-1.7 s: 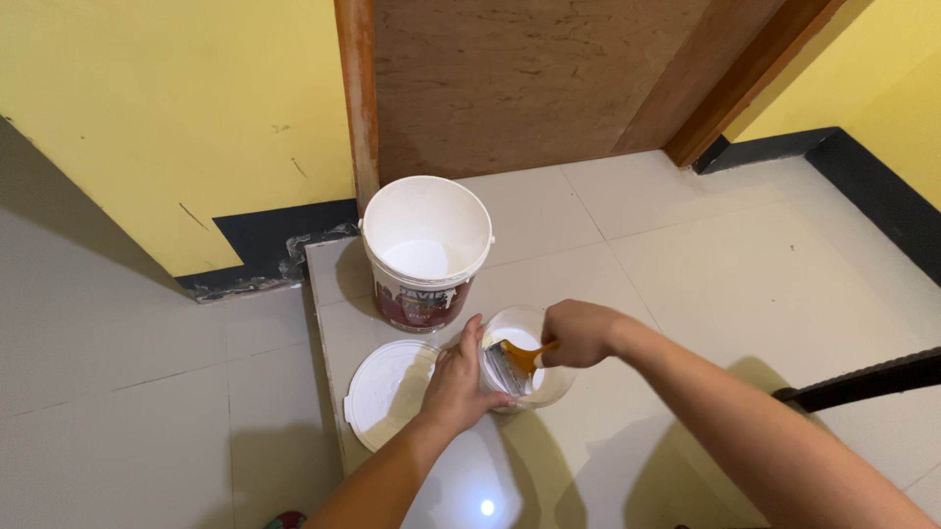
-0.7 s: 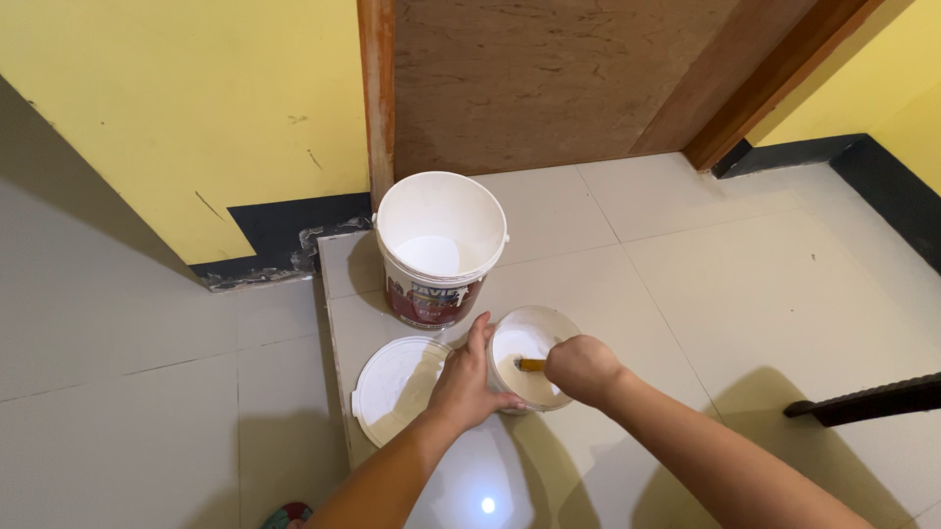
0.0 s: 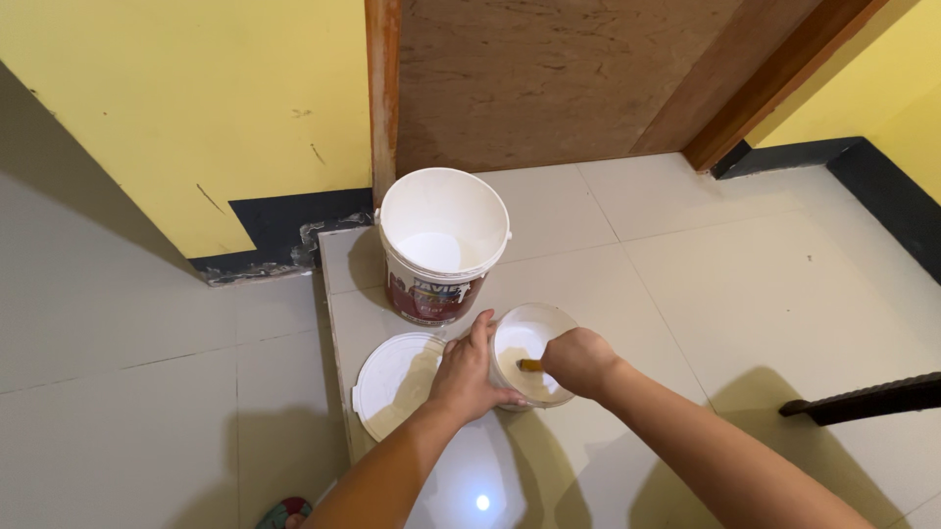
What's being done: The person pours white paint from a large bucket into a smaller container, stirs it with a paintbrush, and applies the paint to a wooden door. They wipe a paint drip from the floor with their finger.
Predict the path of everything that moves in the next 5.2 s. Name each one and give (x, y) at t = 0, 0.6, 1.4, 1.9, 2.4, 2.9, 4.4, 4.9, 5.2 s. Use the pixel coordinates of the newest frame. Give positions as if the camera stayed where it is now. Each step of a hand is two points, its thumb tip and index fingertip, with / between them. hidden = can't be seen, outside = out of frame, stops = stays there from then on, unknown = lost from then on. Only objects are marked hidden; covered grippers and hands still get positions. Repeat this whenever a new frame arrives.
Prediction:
paintbrush with yellow handle: (529, 364) (530, 360) (531, 373) (519, 358) (560, 348) (554, 350) (568, 349) (562, 353) (562, 353)
round white bucket lid: (406, 386) (406, 386) (406, 386) (406, 386) (406, 386) (406, 386) (430, 399) (363, 341) (413, 181)
left hand: (523, 404)/(485, 310) (522, 406)/(486, 312) (525, 406)/(490, 312) (523, 406)/(489, 313) (526, 405)/(491, 315) (522, 408)/(490, 317) (376, 388)/(379, 378) (303, 301)/(308, 294) (340, 133)/(346, 122)
right hand: (575, 370)/(577, 371) (578, 361)/(581, 364) (565, 383)/(570, 372) (562, 365)/(564, 363) (594, 356)/(591, 344) (593, 365)/(599, 355) (597, 331)/(622, 311) (555, 320)/(606, 264) (570, 212)/(561, 193)

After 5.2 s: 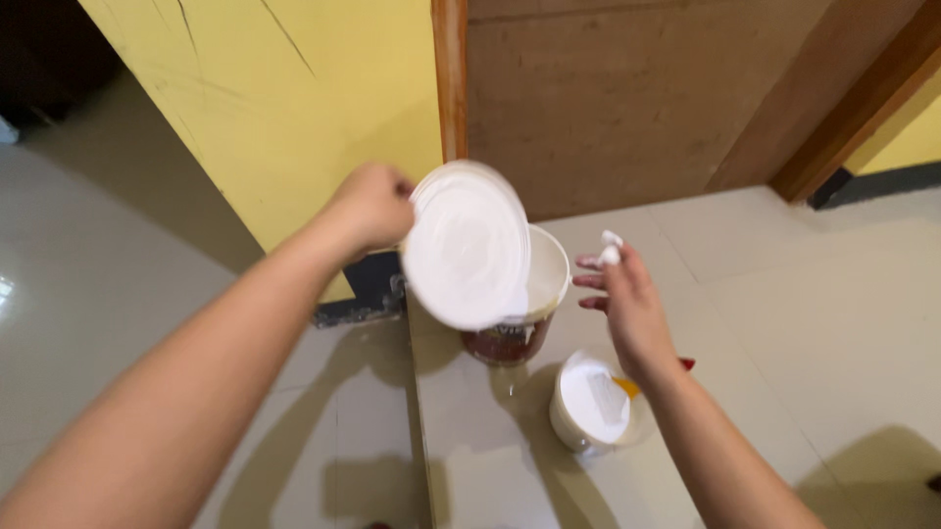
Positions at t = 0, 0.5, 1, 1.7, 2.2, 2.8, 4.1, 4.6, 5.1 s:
paintbrush with yellow handle: (626, 389) (626, 389) (626, 389) (626, 389) (626, 389) (626, 389) (626, 389) (622, 387) (525, 406)
small translucent paint container: (597, 404) (597, 404) (597, 404) (597, 404) (597, 404) (597, 404) (630, 390) (597, 403) (541, 413)
large labeled paint bucket: (518, 303) (518, 303) (518, 303) (518, 303) (496, 308) (318, 351) (361, 377) stops
round white bucket lid: (466, 244) (506, 144) (503, 219) (503, 262) (507, 276) (319, 329) (351, 358) stops
left hand: (413, 210)/(417, 200) (474, 135)/(499, 111) (480, 264)/(501, 244) (483, 311)/(484, 295) (474, 282)/(469, 297) (280, 346)/(289, 355) (609, 404)/(610, 405) (558, 410)/(567, 417) (502, 411)/(495, 410)
right hand: (607, 258)/(602, 240) (628, 112)/(601, 155) (595, 189)/(579, 224) (591, 249)/(595, 255) (594, 228)/(585, 263) (401, 265)/(412, 294) (692, 362)/(692, 302) (629, 396)/(646, 354) (561, 386)/(566, 381)

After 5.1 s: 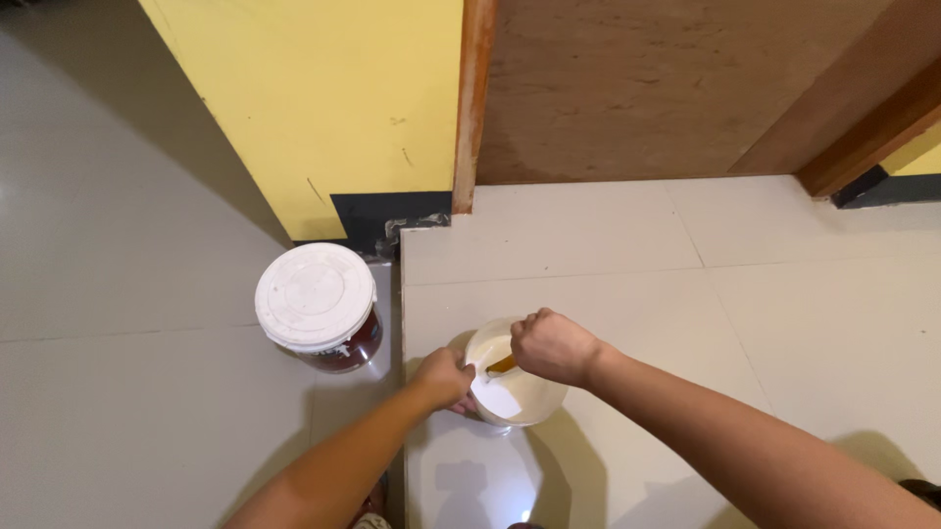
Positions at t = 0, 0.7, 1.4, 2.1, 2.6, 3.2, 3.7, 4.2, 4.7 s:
paintbrush with yellow handle: (500, 367) (520, 385) (509, 380) (488, 361) (500, 356) (564, 354) (526, 373) (528, 382) (569, 358)
left hand: (475, 366)/(468, 364) (506, 438)/(464, 333) (509, 434)/(466, 333) (512, 421)/(479, 340) (511, 423)/(472, 330) (512, 426)/(467, 334) (471, 351)/(498, 384) (474, 350)/(497, 381) (477, 344)/(505, 372)
right hand: (539, 349)/(545, 345) (553, 394)/(564, 382) (550, 400)/(553, 390) (514, 368)/(513, 371) (509, 360)/(527, 360) (607, 369)/(606, 347) (571, 382)/(576, 369) (564, 376)/(563, 363) (609, 354)/(607, 352)

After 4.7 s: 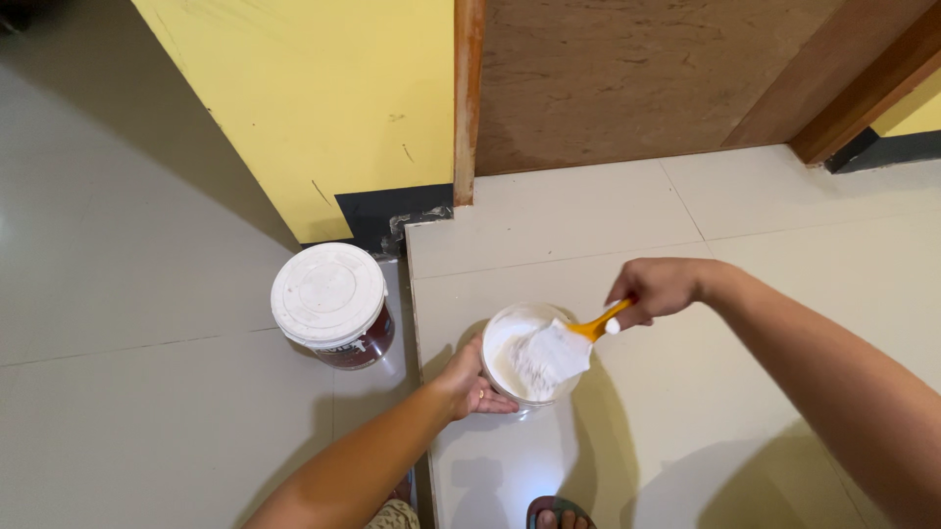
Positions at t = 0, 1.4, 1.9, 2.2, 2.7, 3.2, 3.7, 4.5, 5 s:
paintbrush with yellow handle: (576, 336) (578, 328) (523, 345) (524, 348) (532, 362) (523, 360) (519, 351) (554, 327) (514, 336)
left hand: (483, 331)/(513, 358) (478, 331)/(493, 354) (538, 410)/(469, 315) (539, 410)/(473, 315) (541, 407)/(474, 316) (541, 407)/(475, 314) (540, 407)/(474, 314) (539, 411)/(472, 316) (536, 400)/(472, 322)
right hand: (615, 332)/(614, 330) (618, 346)/(627, 350) (557, 355)/(561, 355) (563, 352)/(562, 344) (564, 368)/(566, 355) (558, 366)/(556, 360) (547, 358)/(553, 356) (598, 346)/(603, 331) (526, 340)/(545, 345)

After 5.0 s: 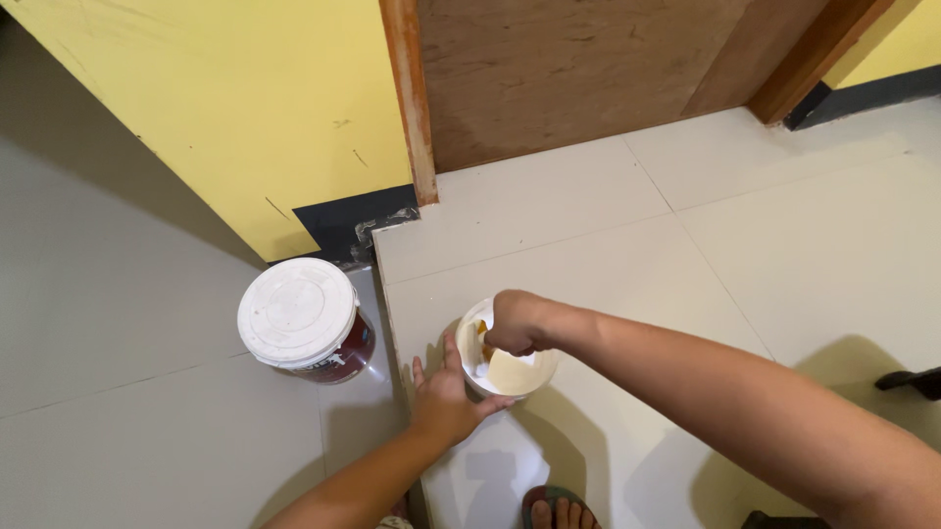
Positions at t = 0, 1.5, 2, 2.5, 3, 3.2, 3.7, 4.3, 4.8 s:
paintbrush with yellow handle: (484, 341) (533, 337) (546, 317) (554, 307) (557, 324) (563, 329) (563, 338) (568, 329) (568, 321)
left hand: (512, 403)/(441, 332) (509, 400)/(439, 323) (489, 375)/(421, 305) (493, 377)/(433, 299) (492, 372)/(452, 296) (490, 373)/(447, 296) (491, 376)/(444, 294) (493, 374)/(449, 293) (489, 376)/(455, 292)
right hand: (496, 344)/(516, 346) (569, 349)/(574, 341) (581, 338)/(586, 326) (595, 332)/(596, 315) (599, 355)/(595, 326) (606, 368)/(607, 346) (607, 381)/(592, 353) (606, 367)/(605, 343) (604, 363)/(605, 335)

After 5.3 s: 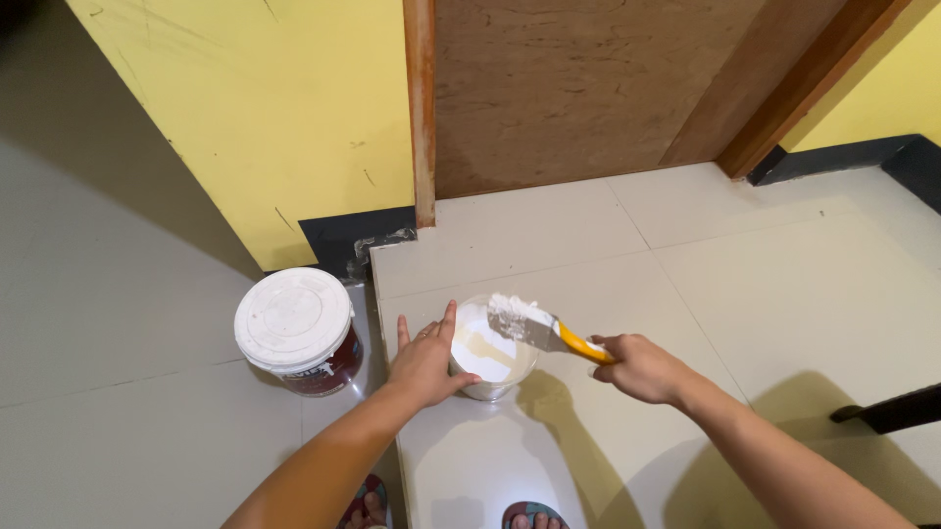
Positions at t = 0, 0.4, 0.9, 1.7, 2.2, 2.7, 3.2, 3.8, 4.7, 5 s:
paintbrush with yellow handle: (560, 334) (553, 348) (547, 331) (544, 339) (548, 340) (557, 345) (557, 302) (553, 239) (495, 238) (505, 238)
small translucent paint container: (493, 347) (490, 347) (490, 348) (490, 345) (489, 344) (485, 356) (486, 338) (498, 287) (495, 259) (500, 257)
left hand: (479, 385)/(448, 302) (476, 386)/(446, 301) (476, 383)/(446, 299) (481, 387)/(445, 297) (454, 313)/(424, 310) (439, 329)/(432, 339) (454, 342)/(460, 346) (474, 297)/(479, 303) (478, 281)/(477, 272) (484, 281)/(486, 276)
right hand: (596, 370)/(596, 346) (590, 385)/(592, 371) (594, 362)/(590, 333) (584, 359)/(596, 332) (581, 351)/(588, 358) (587, 364)/(576, 381) (591, 317)/(598, 330) (581, 245)/(593, 260) (511, 242)/(525, 255) (521, 241)/(529, 255)

